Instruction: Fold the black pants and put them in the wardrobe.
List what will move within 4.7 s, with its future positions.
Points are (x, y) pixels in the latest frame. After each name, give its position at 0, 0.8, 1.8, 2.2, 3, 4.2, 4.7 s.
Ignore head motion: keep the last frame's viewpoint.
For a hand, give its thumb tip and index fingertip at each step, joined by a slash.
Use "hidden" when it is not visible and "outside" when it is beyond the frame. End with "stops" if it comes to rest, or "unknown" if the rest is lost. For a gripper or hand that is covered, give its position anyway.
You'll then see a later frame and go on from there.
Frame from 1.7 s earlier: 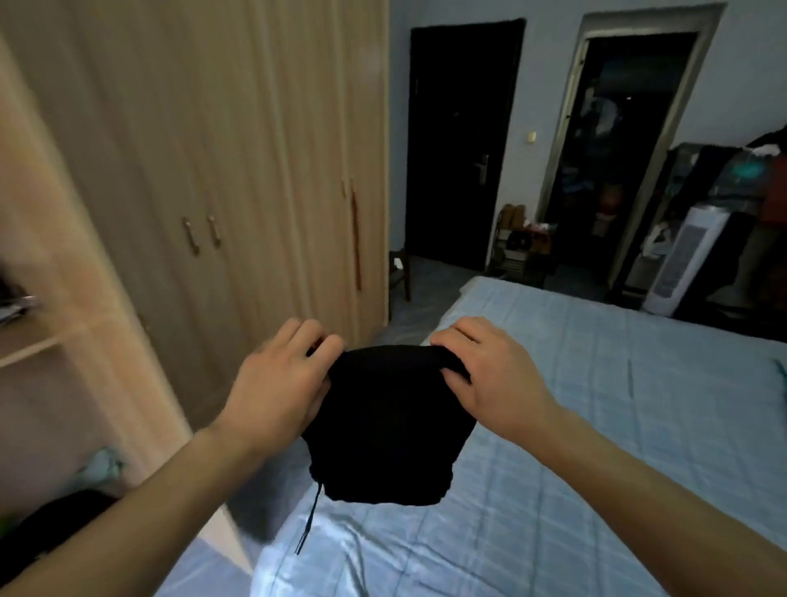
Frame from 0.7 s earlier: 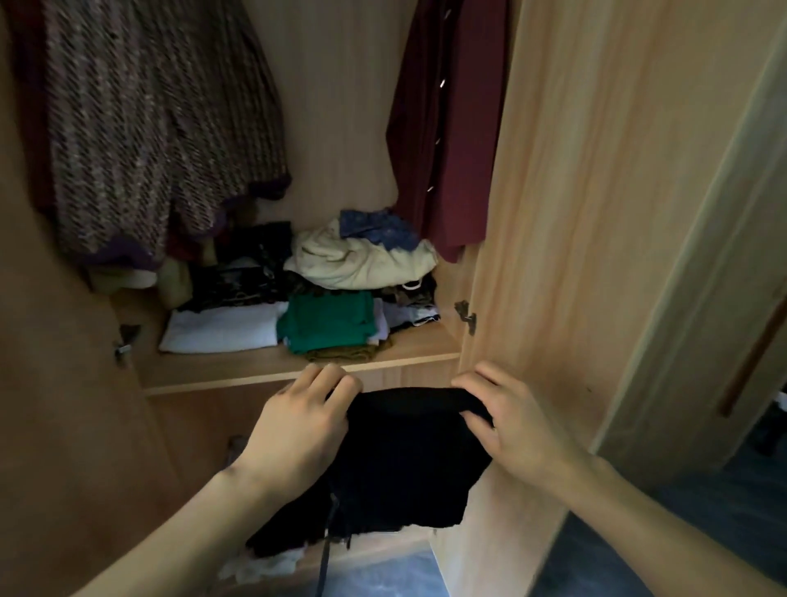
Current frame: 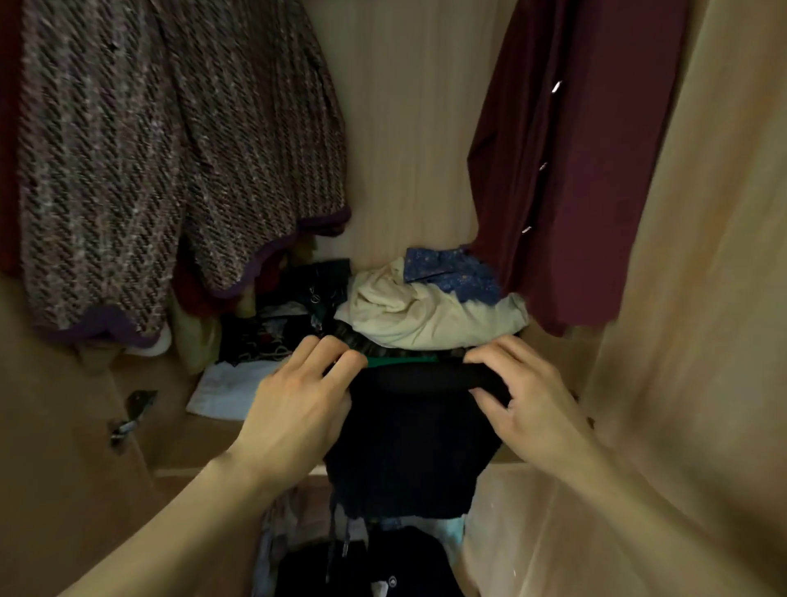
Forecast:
folded black pants: (406, 439) (386, 336) (388, 388) (386, 381) stops
left hand: (333, 396)/(353, 371) (341, 371)/(357, 345) (377, 384)/(370, 389) (378, 366)/(378, 354) (419, 342)/(421, 324) outside/(537, 523) outside
right hand: (474, 388)/(466, 367) (429, 369)/(420, 344) (395, 371)/(403, 361) (395, 364)/(404, 353) (451, 341)/(460, 321) outside outside

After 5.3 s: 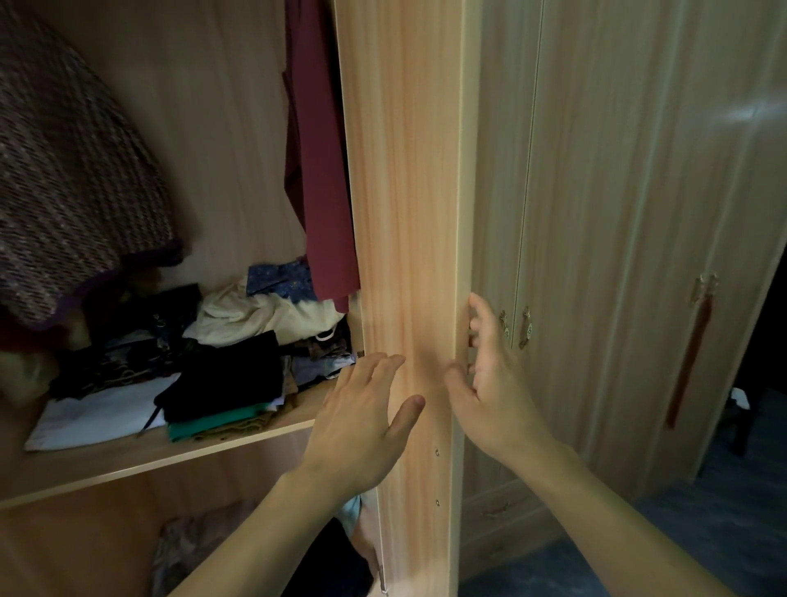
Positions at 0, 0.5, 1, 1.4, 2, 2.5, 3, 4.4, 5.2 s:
light wooden wardrobe door: (412, 259) (382, 261) (308, 263) (252, 264) (232, 260) (206, 247) (187, 241) outside outside
left hand: (419, 388)/(403, 348) (354, 414)/(349, 368) (238, 440)/(245, 384) (189, 417)/(190, 368) (146, 370)/(163, 340) (151, 356)/(156, 320) (156, 353)/(160, 320) (83, 389)/(83, 348) outside
right hand: (444, 355)/(468, 289) (389, 362)/(379, 311) (252, 369)/(256, 304) (183, 362)/(187, 300) (164, 344)/(166, 287) (179, 345)/(171, 285) (188, 341)/(179, 279) (122, 376)/(127, 331) outside

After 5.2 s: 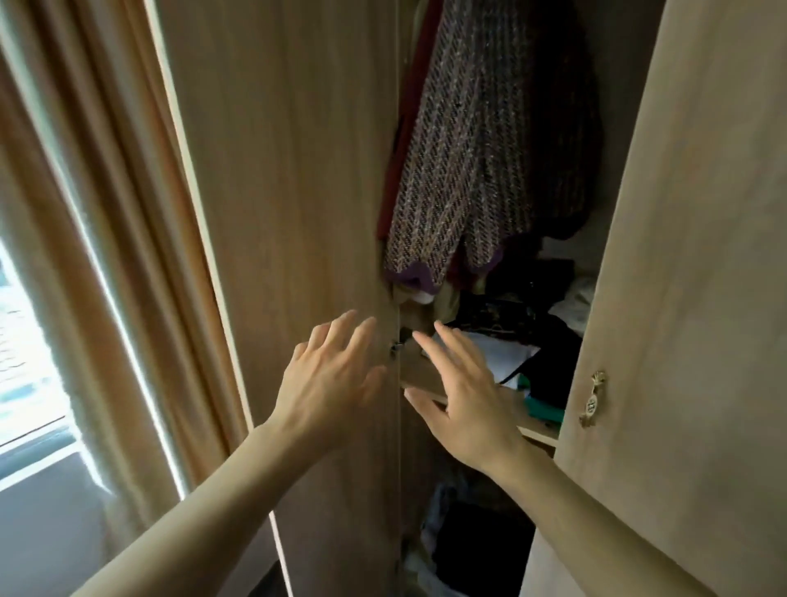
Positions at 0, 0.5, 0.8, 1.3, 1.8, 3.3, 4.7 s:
light wooden wardrobe door: (301, 246) (301, 246) (293, 231) (308, 245) (372, 262) (479, 237) (482, 223)
left hand: (384, 368)/(375, 321) (263, 332)/(242, 268) (258, 326)/(226, 267) (265, 335)/(245, 268) (357, 348)/(351, 297) (551, 348)/(561, 278) (552, 300)/(577, 259)
right hand: (405, 382)/(417, 327) (297, 361)/(317, 308) (280, 362)/(299, 313) (308, 371)/(323, 332) (374, 395)/(402, 351) (552, 339)/(576, 300) (599, 329)/(646, 257)

